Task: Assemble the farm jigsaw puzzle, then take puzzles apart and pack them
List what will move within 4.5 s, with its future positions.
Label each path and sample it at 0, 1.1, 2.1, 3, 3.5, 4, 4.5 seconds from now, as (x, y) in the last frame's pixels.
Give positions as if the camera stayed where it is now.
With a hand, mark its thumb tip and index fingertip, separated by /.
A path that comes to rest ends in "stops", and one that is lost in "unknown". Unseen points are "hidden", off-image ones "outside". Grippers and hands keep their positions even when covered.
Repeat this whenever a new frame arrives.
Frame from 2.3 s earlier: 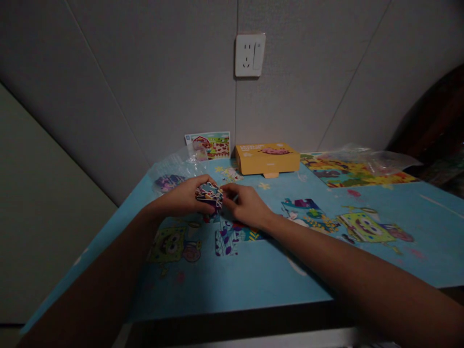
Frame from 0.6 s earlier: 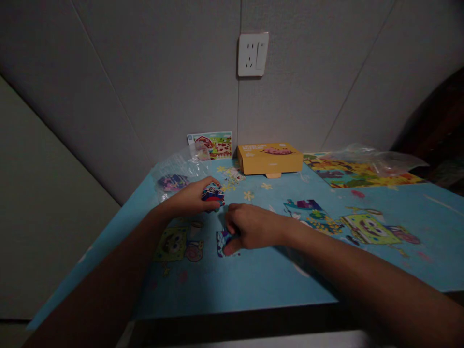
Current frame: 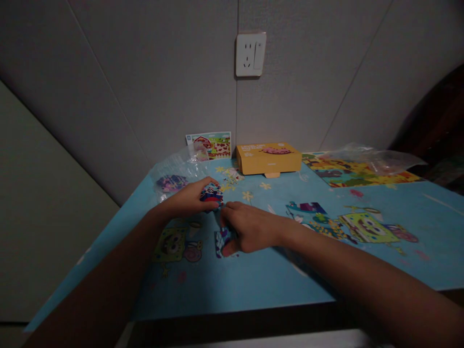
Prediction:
stack of puzzle pieces: (212, 193) (220, 193) (216, 188) (219, 193) (219, 193) (214, 184) (219, 195)
blue and white puzzle pieces: (225, 241) (230, 196) hidden hidden hidden hidden hidden
teal and yellow puzzle pieces: (254, 236) (254, 236) (260, 237) (255, 237) (228, 226) (228, 209) (228, 197)
joined blue and purple puzzle section: (313, 217) (313, 217) (296, 229) (293, 233) (287, 210) stops
left hand: (218, 206)/(219, 188) (229, 201)/(225, 184) (224, 200)/(224, 176) (223, 207)/(227, 179) (222, 208)/(224, 184) (222, 192)/(216, 176) (228, 200)/(225, 190)
right hand: (226, 256)/(224, 229) (227, 197)/(227, 190) (247, 234)/(249, 214) (273, 253)/(263, 228) (238, 237)/(235, 220) (232, 222)/(227, 202) (233, 205)/(228, 191)

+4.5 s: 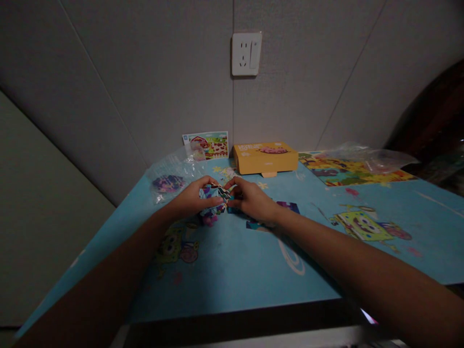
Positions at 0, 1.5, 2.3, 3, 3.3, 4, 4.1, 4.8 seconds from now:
teal, orange and white puzzle pieces: hidden (229, 225) (226, 228) (226, 227) (223, 202) hidden hidden hidden
left hand: (224, 200)/(222, 190) (224, 205)/(221, 186) (217, 204)/(217, 185) (220, 195)/(220, 183) (223, 202)/(221, 184) (225, 216)/(222, 179) (226, 215)/(224, 177) (233, 224)/(223, 175)
right hand: (230, 204)/(225, 191) (224, 231)/(229, 213) (221, 246)/(234, 224) (224, 242)/(233, 225) (226, 205)/(222, 202) (227, 210)/(226, 193) (226, 211)/(225, 195) (222, 214)/(226, 196)

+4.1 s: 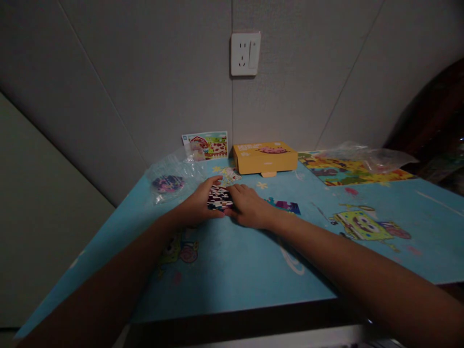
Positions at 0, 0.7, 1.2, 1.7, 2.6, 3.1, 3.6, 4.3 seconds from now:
stack of puzzle pieces: (220, 197) (222, 198) (222, 194) (222, 192) (226, 192) (231, 180) (229, 182) (229, 189)
clear plastic bag with purple pieces: (174, 176) (174, 176) (174, 176) (174, 176) (172, 172) (206, 178) (205, 183) (209, 182)
left hand: (226, 215)/(223, 177) (233, 224)/(223, 175) (227, 208)/(225, 181) (225, 206)/(226, 180) (202, 182)/(194, 176) (202, 176)/(204, 176) (214, 182)/(211, 170) (219, 185)/(220, 188)
right hand: (225, 211)/(225, 195) (222, 215)/(226, 197) (221, 212)/(228, 193) (218, 207)/(225, 189) (222, 207)/(229, 191) (225, 191)/(233, 178) (222, 194)/(229, 174) (217, 203)/(224, 188)

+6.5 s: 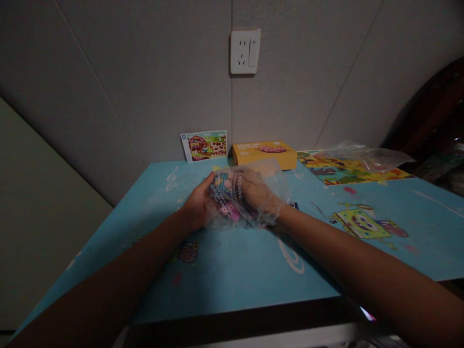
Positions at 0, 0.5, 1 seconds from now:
stack of puzzle pieces: (225, 190) (218, 189) (189, 183)
clear plastic bag with purple pieces: (238, 197) (234, 192) (206, 181)
left hand: (217, 174)/(236, 180) (214, 178)/(224, 175) (192, 169)/(190, 167)
right hand: (228, 179)/(223, 184) (223, 189)/(219, 195) (242, 173)/(243, 179)

